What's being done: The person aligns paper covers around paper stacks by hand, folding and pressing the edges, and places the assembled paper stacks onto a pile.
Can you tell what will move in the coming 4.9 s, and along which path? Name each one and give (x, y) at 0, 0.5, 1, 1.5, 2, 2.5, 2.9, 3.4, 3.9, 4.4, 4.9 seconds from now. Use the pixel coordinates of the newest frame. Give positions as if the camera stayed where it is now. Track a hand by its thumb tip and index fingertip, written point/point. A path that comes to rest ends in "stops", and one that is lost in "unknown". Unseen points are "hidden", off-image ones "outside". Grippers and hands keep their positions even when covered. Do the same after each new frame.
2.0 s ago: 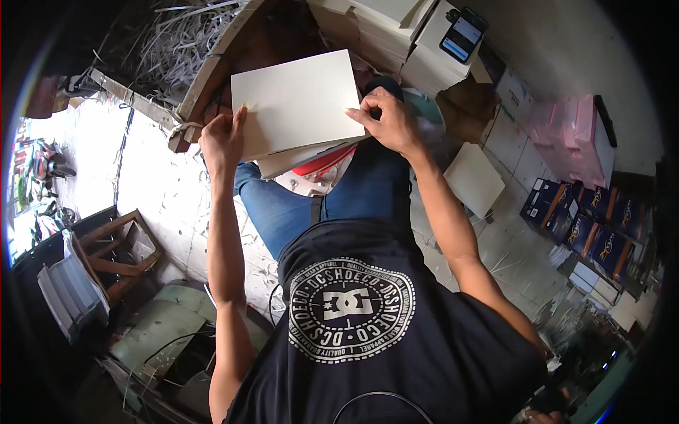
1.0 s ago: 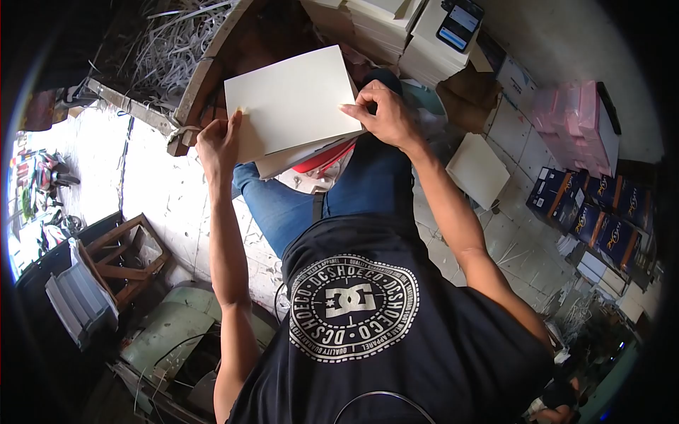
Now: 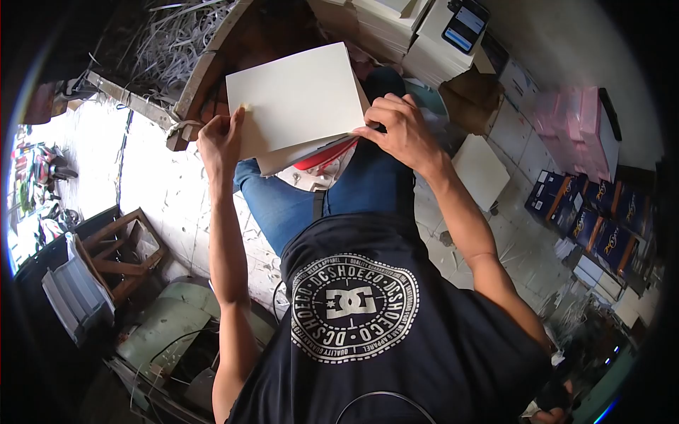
paper stack with cream cover: (296, 99) (296, 99) (294, 100) (291, 100) (289, 102) (294, 99) (294, 101) (363, 78) (545, 177) (468, 178) (468, 178)
left hand: (241, 110)/(234, 125) (242, 109)/(235, 123) (242, 110)/(235, 123) (235, 111)/(228, 124) (243, 160)/(236, 156) (240, 145)/(250, 170) (243, 147)/(249, 169) (186, 184)/(229, 172) (319, 149)/(312, 129) (220, 187)/(209, 169) (195, 238)/(189, 224)
right hand: (358, 133)/(374, 126) (358, 134)/(374, 129) (356, 124)/(368, 147) (354, 124)/(357, 141) (353, 124)/(356, 143) (258, 197)/(256, 146) (339, 173)/(350, 126) (400, 137)/(399, 99) (519, 192)/(534, 181) (431, 32)/(452, 13) outside

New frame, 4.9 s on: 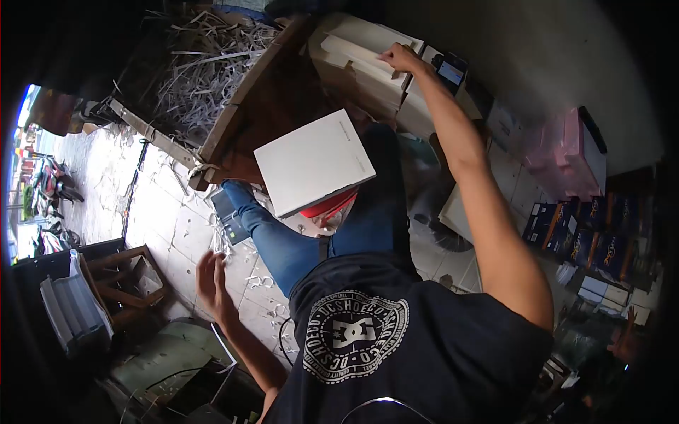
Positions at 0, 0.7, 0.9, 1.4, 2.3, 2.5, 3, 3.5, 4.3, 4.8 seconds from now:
cream cover sheet: (359, 55) (283, 244) (263, 249) (361, 127) (306, 157) (305, 160) (304, 162) stops
left hand: (217, 263)/(211, 251) (272, 230)/(266, 214) (285, 211)/(274, 191) (164, 100)/(159, 92) (278, 223)/(270, 217) (280, 223)/(270, 216) (276, 219)/(272, 215) (276, 214)/(277, 218) (274, 214)/(277, 219) (276, 217)/(280, 223)
right hand: (375, 59)/(387, 62) (291, 212)/(281, 202) (290, 203)/(281, 195) (446, 163)/(438, 176) (363, 157)/(365, 157) (360, 160)/(363, 158) (357, 161)/(360, 158) (354, 159)/(361, 164) (319, 194)/(324, 157) (339, 211)/(343, 169)

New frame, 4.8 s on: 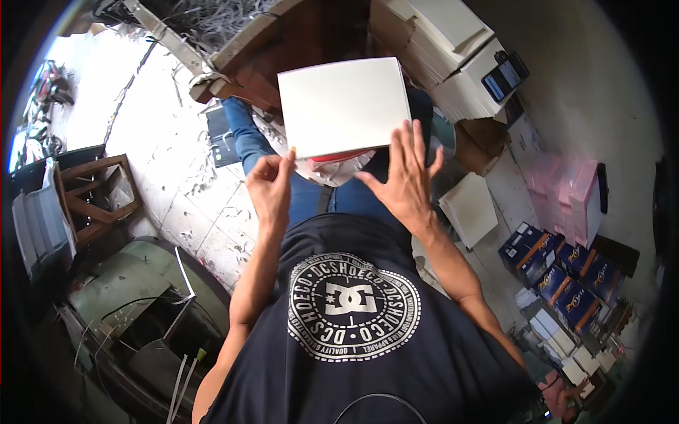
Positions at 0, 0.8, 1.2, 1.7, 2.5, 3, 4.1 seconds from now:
white printed paper stack: (342, 155) (330, 104) (324, 101) stops
cream cover sheet: hidden hidden hidden outside (276, 209) (357, 139) (339, 142)
left hand: (288, 155)/(291, 163) (285, 115)/(280, 116) (231, 137)/(225, 125) (363, 101)/(355, 71) (320, 164)/(316, 135) (274, 15)/(286, 2) (240, 103)/(260, 87)
right hand: (364, 169)/(387, 125) (440, 64)/(442, 57) (442, 35)/(452, 37) (463, 18)/(462, 12) (340, 151)/(328, 144) (465, 127)/(456, 135) (449, 92)/(440, 105)

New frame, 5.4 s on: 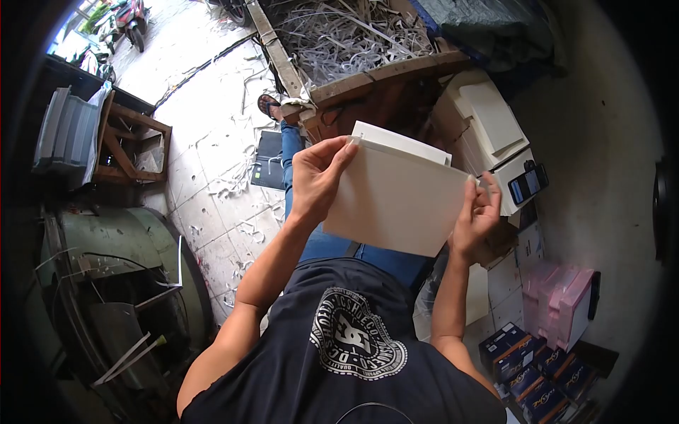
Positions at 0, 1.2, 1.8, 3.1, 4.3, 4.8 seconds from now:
cream cover sheet: (396, 197) (356, 202) (345, 153) (390, 268) (419, 230) (442, 236)
thin white tape backing strip: hidden hidden hidden hidden (408, 170) (424, 176)
left hand: (351, 146)/(356, 141) (342, 199)/(348, 188) (329, 197)/(340, 182) (347, 270)/(369, 270) (392, 165)/(389, 168) (403, 163)/(410, 168)
right hand: (472, 183)/(477, 176) (364, 212)/(376, 208) (353, 224)/(364, 222) (366, 283)/(356, 225) (437, 190)/(438, 180) (454, 203)/(448, 176)

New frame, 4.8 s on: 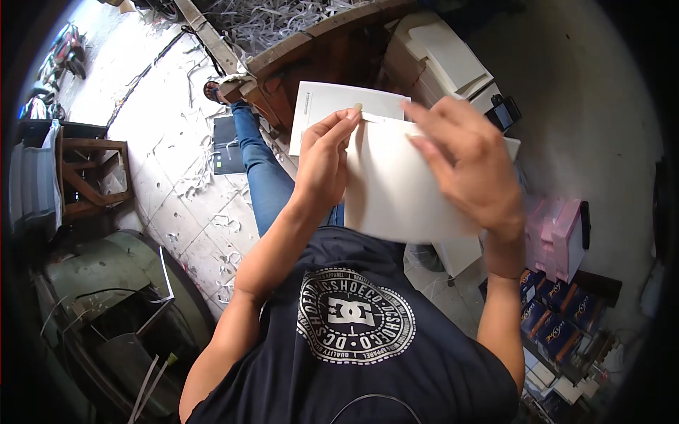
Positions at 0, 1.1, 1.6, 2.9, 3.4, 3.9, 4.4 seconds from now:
cream cover sheet: (414, 182) (433, 185) (418, 160) (395, 171) (404, 156) (406, 164) (408, 155)
thin white tape backing strip: (380, 120) (406, 133) (411, 140) hidden hidden hidden hidden
left hand: (352, 110)/(362, 114) (385, 132)/(395, 137) (385, 161)/(392, 148) (373, 121)/(371, 115) (201, 50)/(196, 49) (214, 66)/(216, 65) (213, 59)/(218, 63)
right hand: (419, 142)/(406, 111) (435, 146)/(429, 136) (421, 150)/(421, 124) (395, 123)/(387, 117) (430, 105)/(422, 107) (439, 118)/(429, 120) (441, 113)/(430, 116)

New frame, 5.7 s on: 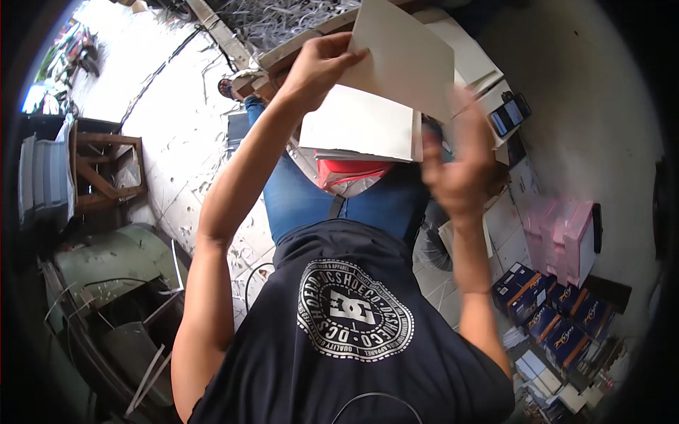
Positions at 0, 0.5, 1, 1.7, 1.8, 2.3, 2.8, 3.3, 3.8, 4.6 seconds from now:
cream cover sheet: (401, 58) (365, 105) (358, 103) (371, 118) (372, 118) (372, 119) (370, 119) stops
left hand: (368, 52)/(370, 43) (299, 146)/(294, 137) (303, 115)/(302, 116) (315, 110)/(309, 122) (317, 110)/(311, 122) (317, 112)/(311, 123) (318, 112)/(311, 122) (315, 114)/(308, 121) (304, 143)/(299, 140) (306, 135)/(302, 161)
right hand: (420, 128)/(456, 88) (409, 128)/(413, 127) (407, 125)/(407, 127) (411, 132)/(416, 138) (411, 133)/(416, 138) (411, 133)/(417, 138) (413, 147)/(428, 161) (407, 152)/(403, 172) (406, 151)/(401, 169) (342, 181)/(359, 140)

